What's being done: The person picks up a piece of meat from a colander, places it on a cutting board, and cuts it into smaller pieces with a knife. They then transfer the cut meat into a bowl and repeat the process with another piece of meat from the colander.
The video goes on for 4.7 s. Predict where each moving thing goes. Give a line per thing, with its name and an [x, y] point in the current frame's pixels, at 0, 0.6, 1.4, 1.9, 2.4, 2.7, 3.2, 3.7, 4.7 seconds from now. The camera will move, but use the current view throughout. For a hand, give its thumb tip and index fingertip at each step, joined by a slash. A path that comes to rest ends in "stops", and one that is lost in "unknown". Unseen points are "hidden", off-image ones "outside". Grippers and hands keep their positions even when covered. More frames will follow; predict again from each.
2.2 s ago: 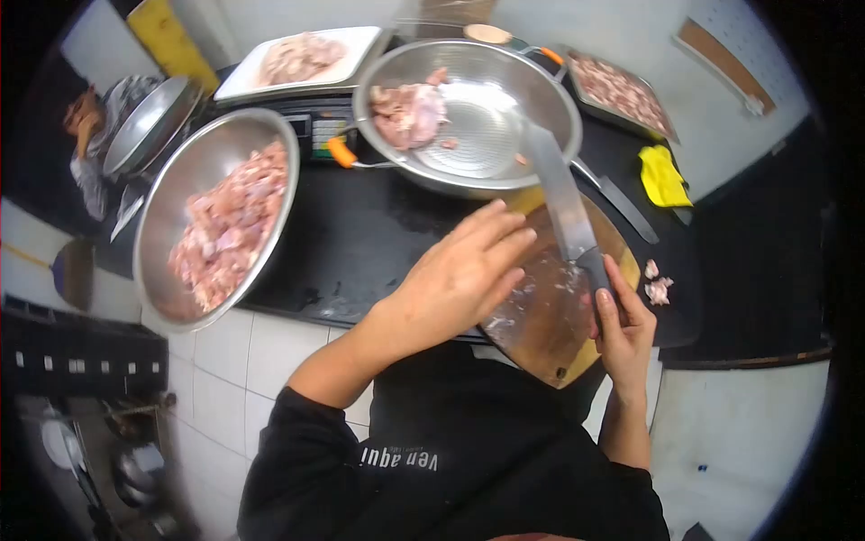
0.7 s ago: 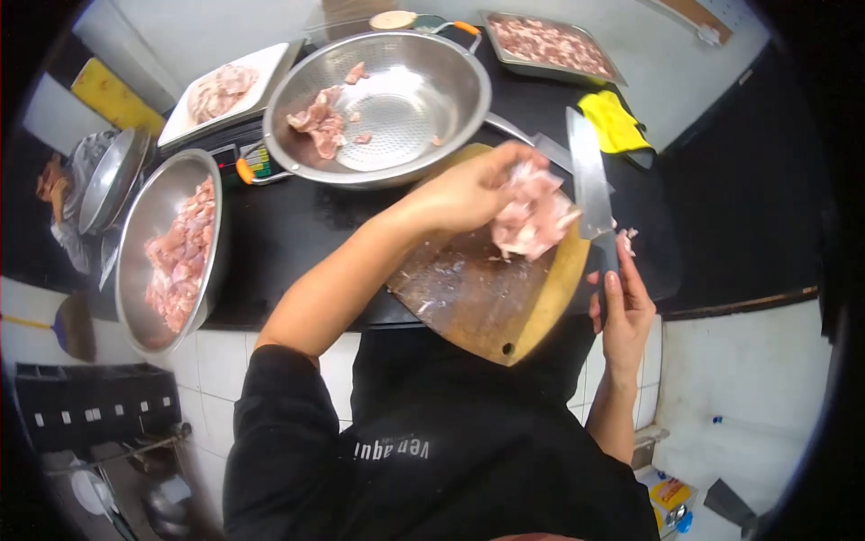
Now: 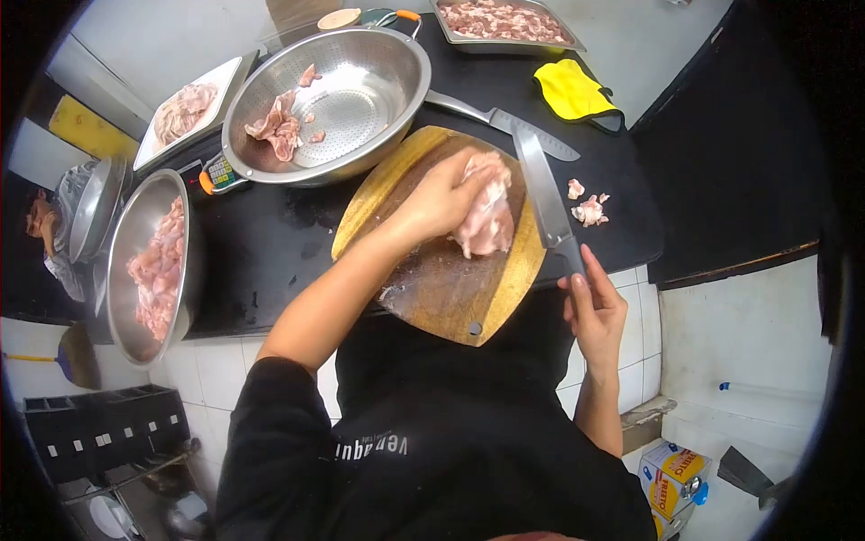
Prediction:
chef's knife with dark handle: [551, 214] [522, 221] [529, 223] [520, 230] [515, 235] [530, 238] [501, 232] [495, 245] [464, 277]
large raw meat fillet: [487, 206] [464, 216] [466, 203] [464, 200] [461, 200] [462, 207] stops
left hand: [491, 169]/[489, 163] [435, 204]/[411, 180] [472, 247]/[472, 231] [475, 231]/[467, 216] [478, 227]/[475, 211] [444, 262]/[453, 247] [444, 211]/[427, 193] [452, 246]/[447, 226] [433, 240]/[428, 233]
right hand: [573, 273]/[579, 243] [550, 279]/[553, 249] [554, 288]/[559, 258] [548, 294]/[550, 265] [540, 295]/[543, 266] [551, 301]/[558, 272] [531, 301]/[537, 267] [526, 309]/[528, 277] [502, 336]/[496, 295]

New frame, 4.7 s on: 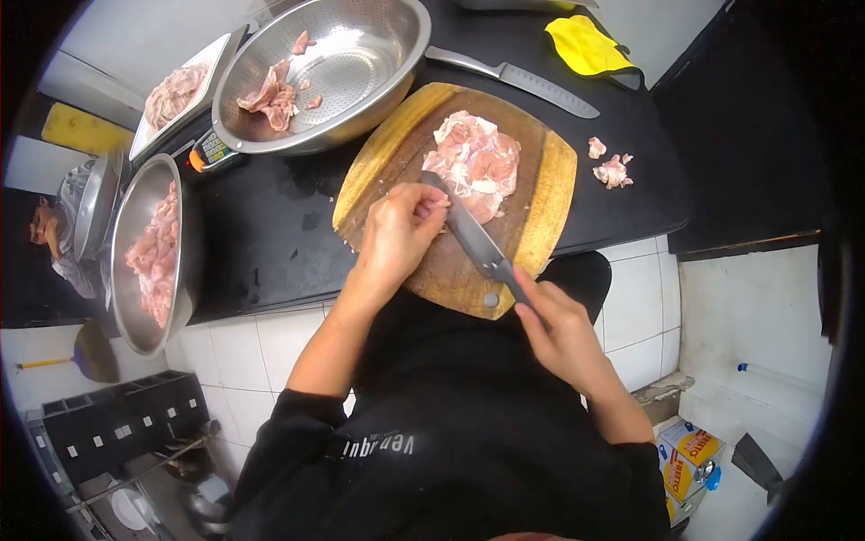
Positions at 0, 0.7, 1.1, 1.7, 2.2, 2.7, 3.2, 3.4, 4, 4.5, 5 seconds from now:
chef's knife with dark handle: [478, 243] [540, 224] [518, 218] [500, 201] [491, 205] [475, 197] [472, 191] [464, 196] [441, 216] [519, 212] [525, 186]
small raw meat trimming: [435, 207] [427, 120] stops
small raw meat trimming: hidden hidden hidden hidden hidden hidden hidden hidden [397, 185] [427, 111] [448, 107]
left hand: [443, 203]/[437, 195] [427, 119]/[428, 106] [428, 117]/[427, 91] [436, 179]/[426, 168] [440, 176]/[430, 161] [433, 173]/[429, 171] [398, 165]/[402, 164] [410, 170]/[401, 156] [400, 184]/[395, 174] [421, 111]/[432, 86] [451, 172]/[431, 162]
right hand: [521, 309]/[515, 264] [581, 297]/[584, 260] [561, 289]/[565, 250] [543, 273]/[544, 233] [532, 272]/[531, 238] [509, 261]/[509, 226] [513, 262]/[512, 218] [512, 262]/[511, 218] [483, 284]/[476, 237] [560, 289]/[561, 248] [568, 255]/[575, 213]

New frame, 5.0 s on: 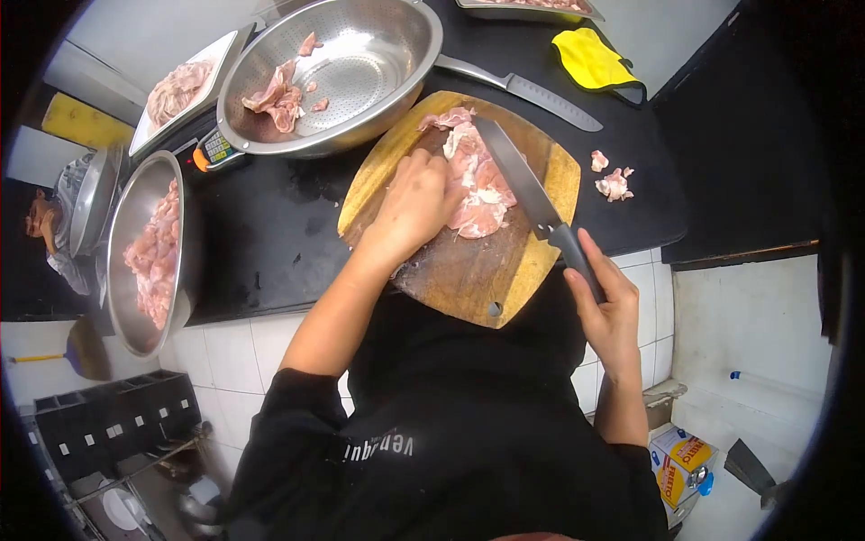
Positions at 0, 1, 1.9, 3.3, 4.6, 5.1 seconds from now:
chef's knife with dark handle: [532, 199] [496, 224] [518, 251] [485, 236] [424, 265] [502, 273]
pink raw meat strip: hidden hidden [448, 202] [416, 227] stops
left hand: [459, 182]/[438, 170] [453, 186]/[439, 175] [422, 176]/[410, 171] [382, 239]/[375, 230] [384, 236]/[377, 221] [405, 159]/[401, 139]
right hand: [573, 267]/[581, 226] [545, 302]/[534, 254] [590, 338]/[584, 303] [533, 299]/[530, 258] [477, 330]/[464, 284] [560, 335]/[554, 297]

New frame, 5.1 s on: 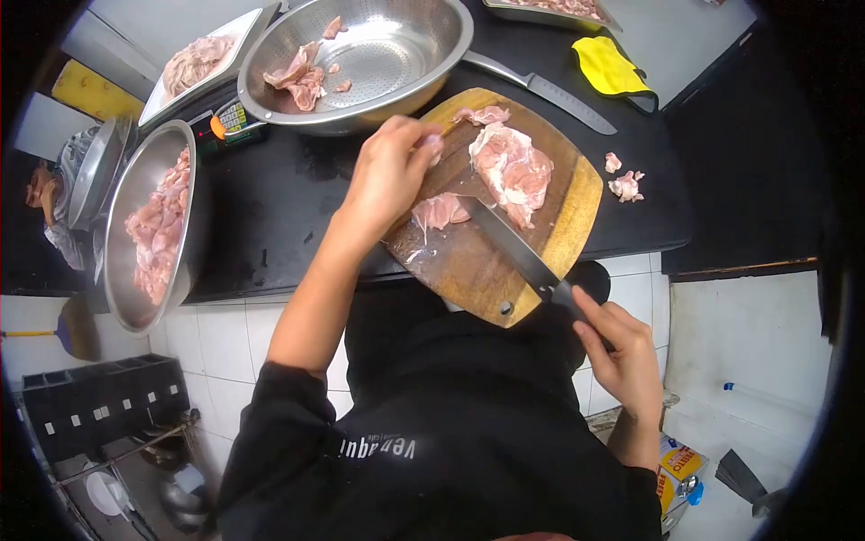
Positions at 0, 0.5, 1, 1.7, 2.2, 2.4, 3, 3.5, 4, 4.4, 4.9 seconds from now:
chef's knife with dark handle: [524, 260] [545, 241] [497, 258] [449, 229] [488, 272] [481, 264] [513, 256] [478, 230] [570, 207] [575, 217] [576, 205]
pink raw meat strip: [441, 211] [453, 209] [435, 220] [448, 214] [446, 212] [455, 209] [453, 214] [459, 195] [473, 202] hidden hidden
left hand: [434, 141]/[430, 122] [432, 211]/[426, 192] [420, 225]/[413, 212] [431, 228]/[425, 211] [424, 228]/[417, 208] [413, 238]/[404, 226] [439, 221]/[446, 208] [440, 221]/[441, 210] [472, 204]/[468, 188] [497, 113]/[502, 89] [505, 167]/[487, 156]
right hand: [579, 324]/[575, 285] [597, 308]/[593, 274] [547, 332]/[545, 289] [499, 307]/[484, 255] [544, 343]/[537, 299] [533, 334]/[526, 288] [560, 330]/[558, 288] [537, 305]/[515, 256] [602, 287]/[610, 251] [601, 287]/[608, 256] [601, 279]/[609, 247]

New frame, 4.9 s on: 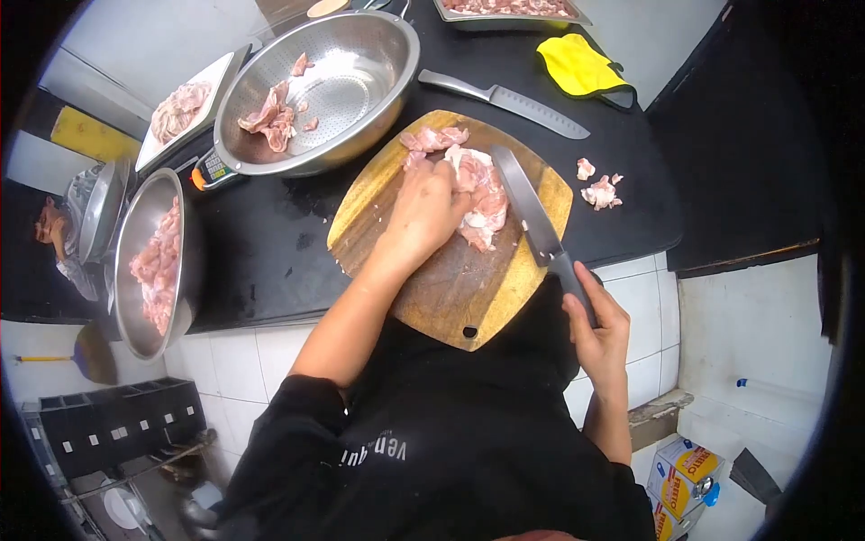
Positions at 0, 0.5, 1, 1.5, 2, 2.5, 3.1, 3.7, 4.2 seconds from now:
chef's knife with dark handle: [537, 222] [550, 239] [530, 237] [529, 235] [526, 219] [532, 225] [538, 234] [533, 230] [540, 224]
left hand: [462, 190]/[444, 181] [438, 183]/[430, 149] [479, 220]/[478, 202] [482, 228]/[481, 204] [484, 242]/[491, 223] [465, 256]/[476, 244] [477, 227]/[477, 212] [469, 249]/[470, 237] [468, 171]/[442, 146]

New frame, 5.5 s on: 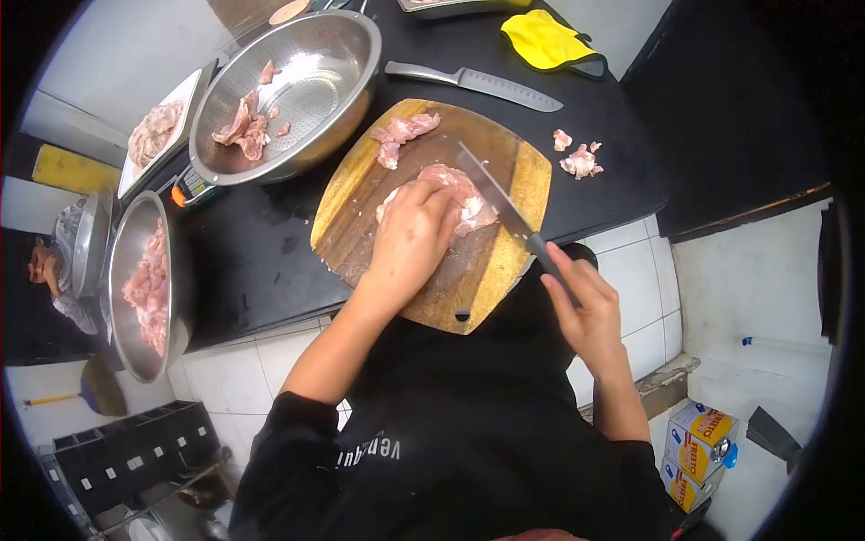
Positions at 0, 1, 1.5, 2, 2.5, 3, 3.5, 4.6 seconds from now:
chef's knife with dark handle: [507, 210] [491, 222] [490, 219] [484, 221] [502, 245] [519, 242] [586, 217] [532, 229]
large raw meat fillet: [447, 199] [457, 203] [451, 206] [453, 207] [443, 211] [401, 216] [406, 238] [406, 238]
fatty raw meat strip: hidden hidden hidden hidden [475, 184] [475, 184] [489, 203] [491, 193]
left hand: [453, 213]/[453, 189] [452, 214]/[449, 188] [442, 202]/[438, 178] [451, 201]/[446, 178] [437, 199]/[430, 182] [379, 224]/[389, 213] [471, 193]/[493, 180] [474, 203]/[476, 194]
right hand: [549, 277]/[551, 241] [534, 286]/[536, 249] [534, 285]/[530, 247] [536, 307]/[519, 252] [556, 331]/[546, 284] [571, 311]/[565, 270] [613, 292]/[624, 255] [578, 291]/[576, 249]

